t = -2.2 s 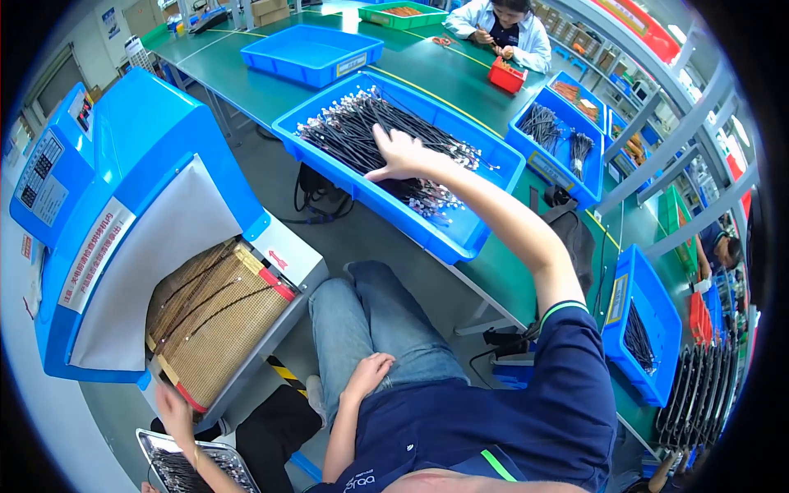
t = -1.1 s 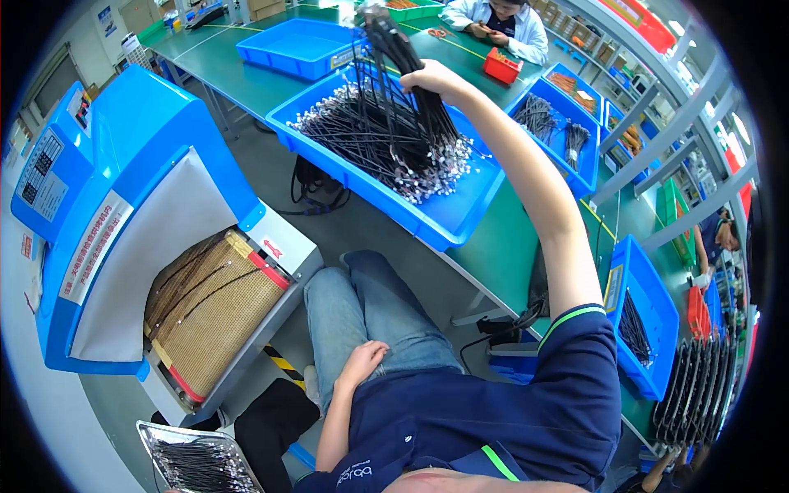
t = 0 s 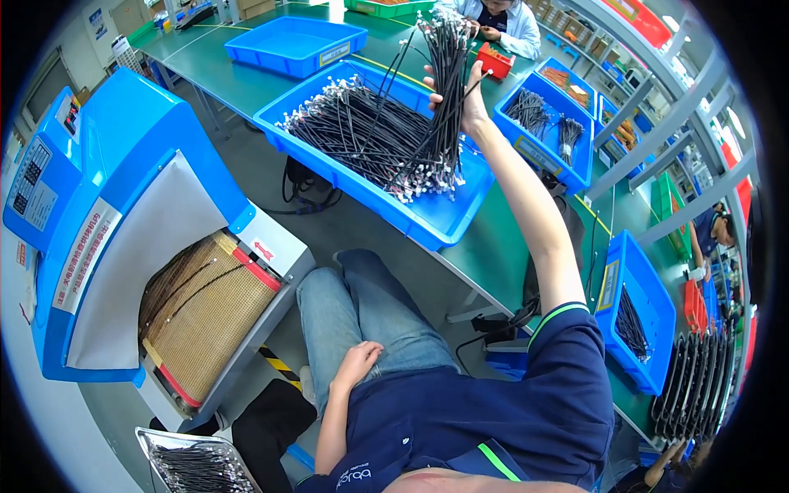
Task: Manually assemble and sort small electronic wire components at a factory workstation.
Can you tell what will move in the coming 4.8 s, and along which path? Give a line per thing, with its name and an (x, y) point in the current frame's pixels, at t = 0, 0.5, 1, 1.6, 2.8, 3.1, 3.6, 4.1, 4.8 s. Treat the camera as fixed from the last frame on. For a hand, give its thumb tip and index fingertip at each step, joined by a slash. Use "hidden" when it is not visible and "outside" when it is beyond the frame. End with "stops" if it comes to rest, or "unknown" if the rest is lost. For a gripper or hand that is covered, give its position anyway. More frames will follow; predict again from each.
bundle of black cables: (449, 99) (448, 111) (478, 104) (503, 124) (421, 149) (416, 145) (531, 90) (589, 119) (287, 240)
left hand: (378, 349)/(381, 346) (381, 345)/(383, 343) (381, 350)/(384, 347) (379, 351)/(381, 349) (371, 355)/(374, 352) (366, 357)/(368, 353) (364, 360)/(366, 357) (374, 366)/(376, 362) (307, 299)/(328, 275)
right hand: (484, 59)/(425, 69) (501, 88)/(434, 81) (460, 82)/(458, 73) (484, 108)/(494, 106) (403, 148)/(409, 138) (399, 142)/(410, 131) (509, 51)/(512, 56) (584, 73)/(593, 86) (283, 305)/(288, 261)

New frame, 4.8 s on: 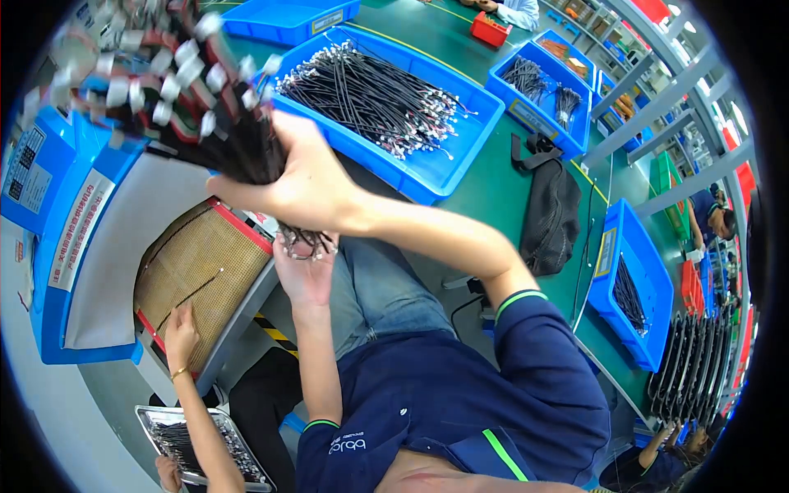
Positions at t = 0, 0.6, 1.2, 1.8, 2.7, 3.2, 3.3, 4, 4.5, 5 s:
bundle of black cables: (247, 154) (309, 281) (302, 275) stops
black cable with white connectors: hidden hidden hidden (292, 262) (295, 258) (299, 257) (307, 248) (310, 244) stops
left hand: (276, 229)/(297, 205) (370, 300)/(380, 296) (269, 278)/(267, 272) (260, 279)/(257, 275) (260, 276)/(255, 267) (271, 277)/(270, 279) (279, 273)/(278, 274) (285, 272)/(283, 271) stops
right hand: (223, 185)/(233, 150) (318, 289)/(302, 279) (306, 271)/(307, 265) (303, 259)/(307, 257) (302, 254)/(299, 252) (308, 249)/(306, 246) (299, 258)/(298, 255) (291, 267)/(285, 263) (291, 265)/(288, 262) (292, 263)/(292, 260)

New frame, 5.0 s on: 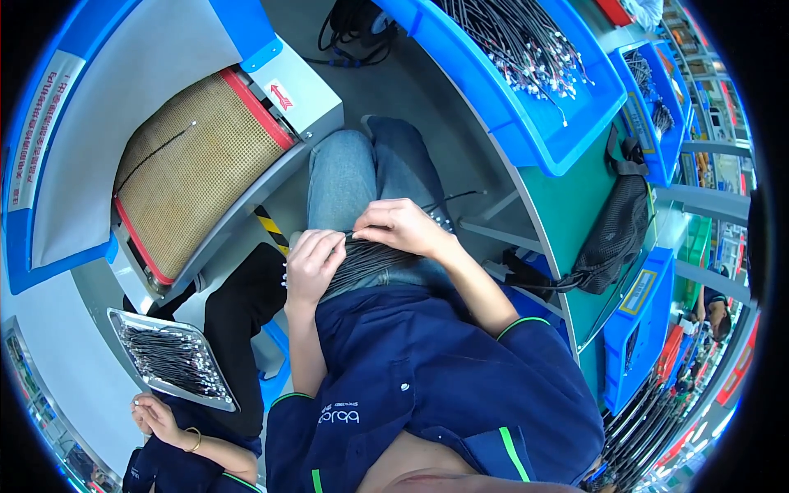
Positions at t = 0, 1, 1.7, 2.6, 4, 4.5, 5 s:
black cable with white connectors: (407, 214) (366, 204) (354, 208) (347, 213) (202, 217) (150, 204) (227, 162)
left hand: (340, 241)/(339, 235) (271, 245)/(267, 243) (263, 250)/(259, 248) (258, 253)/(255, 250) (173, 240)/(171, 237) (141, 225)/(133, 218) (258, 232)/(255, 220)
right hand: (360, 236)/(360, 229) (427, 192)/(424, 182) (419, 196)/(421, 190) (416, 197)/(418, 192) (306, 186)/(307, 177) (254, 166)/(250, 151) (386, 225)/(390, 218)

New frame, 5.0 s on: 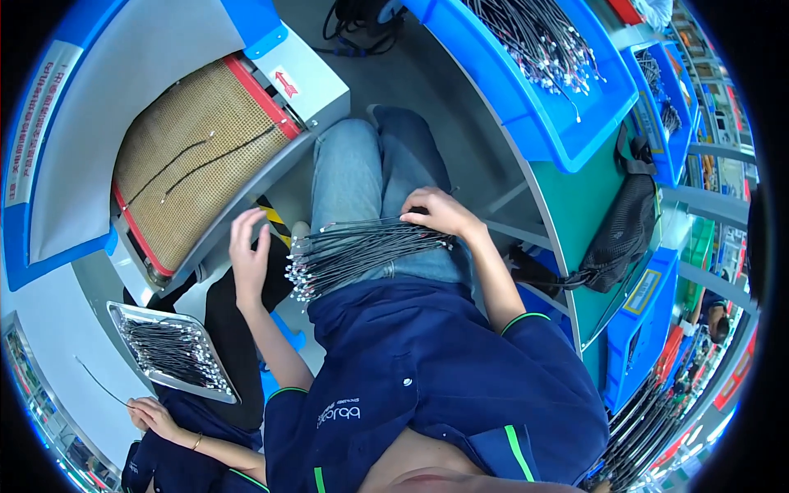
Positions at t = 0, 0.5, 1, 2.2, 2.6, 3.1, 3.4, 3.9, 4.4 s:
black cable with white connectors: hidden (376, 222) (377, 204) (431, 185) (428, 199) (426, 203) (425, 199) (407, 195) (398, 192)
left hand: (265, 225)/(262, 212) (339, 233)/(336, 218) (313, 231)/(312, 224) (368, 227)/(365, 222) (365, 225)/(361, 218) (364, 226)/(364, 220) (365, 221)/(363, 217) (350, 218)/(348, 214) (339, 219)/(336, 216)
right hand: (402, 219)/(406, 211) (398, 220)/(396, 211) (420, 202)/(415, 192) (400, 222)/(389, 214) (388, 227)/(384, 217) (385, 224)/(383, 213) (390, 220)/(387, 210) (404, 202)/(405, 192) (396, 202)/(399, 194)

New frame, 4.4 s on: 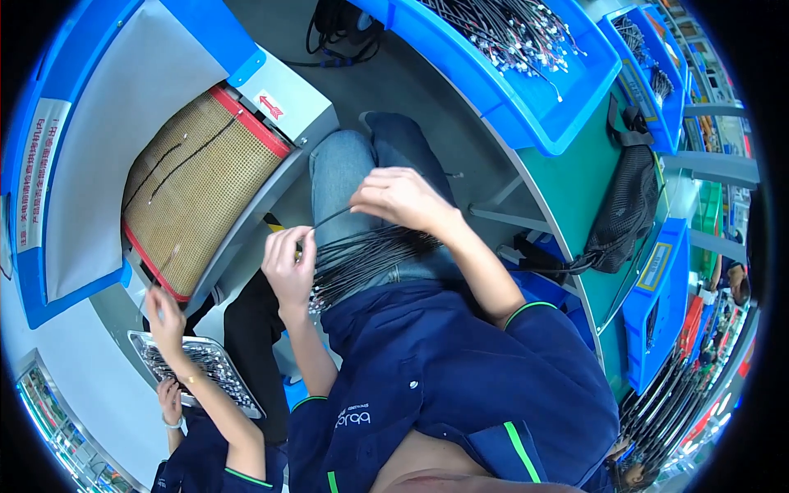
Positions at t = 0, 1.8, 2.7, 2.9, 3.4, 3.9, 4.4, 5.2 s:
black cable with white connectors: (370, 198) (341, 208) (217, 200) (191, 191) (194, 161) stops
black cable with white connectors: hidden hidden hidden hidden hidden (330, 228) (340, 216) (373, 213)
left hand: (310, 234)/(305, 232) (256, 263)/(251, 262) (166, 248)/(164, 245) (146, 240)/(144, 239) (208, 263)/(209, 250) (264, 244)/(265, 231) (279, 249)/(277, 240) (320, 243)/(318, 236)
right hand: (358, 210)/(359, 202) (412, 186)/(414, 180) (275, 178)/(275, 170) (237, 171)/(234, 162) (330, 233)/(335, 225) (350, 224)/(352, 219) (351, 215)/(349, 207) (336, 236)/(328, 229)

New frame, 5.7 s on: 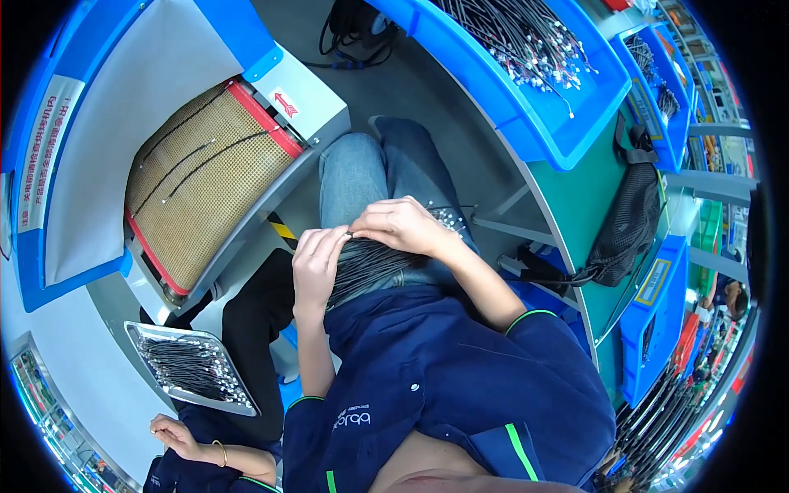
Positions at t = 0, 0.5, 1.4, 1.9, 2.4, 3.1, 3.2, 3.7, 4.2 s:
black cable with white connectors: (407, 216) (409, 217) (360, 203) (354, 208) (349, 218) (319, 207) (293, 194) (216, 168) (214, 158)
left hand: (346, 236)/(343, 227) (347, 240)/(346, 234) (291, 246)/(287, 243) (281, 255)/(277, 252) (274, 260)/(270, 257) (233, 257)/(229, 254) (209, 250)/(205, 247) (138, 232)/(134, 229) (253, 253)/(251, 239)
right hand: (359, 236)/(357, 228) (366, 239)/(365, 228) (431, 192)/(430, 184) (435, 191)/(435, 182) (432, 204)/(436, 197) (386, 199)/(390, 192) (353, 191)/(357, 183) (236, 163)/(237, 149) (345, 251)/(350, 238)

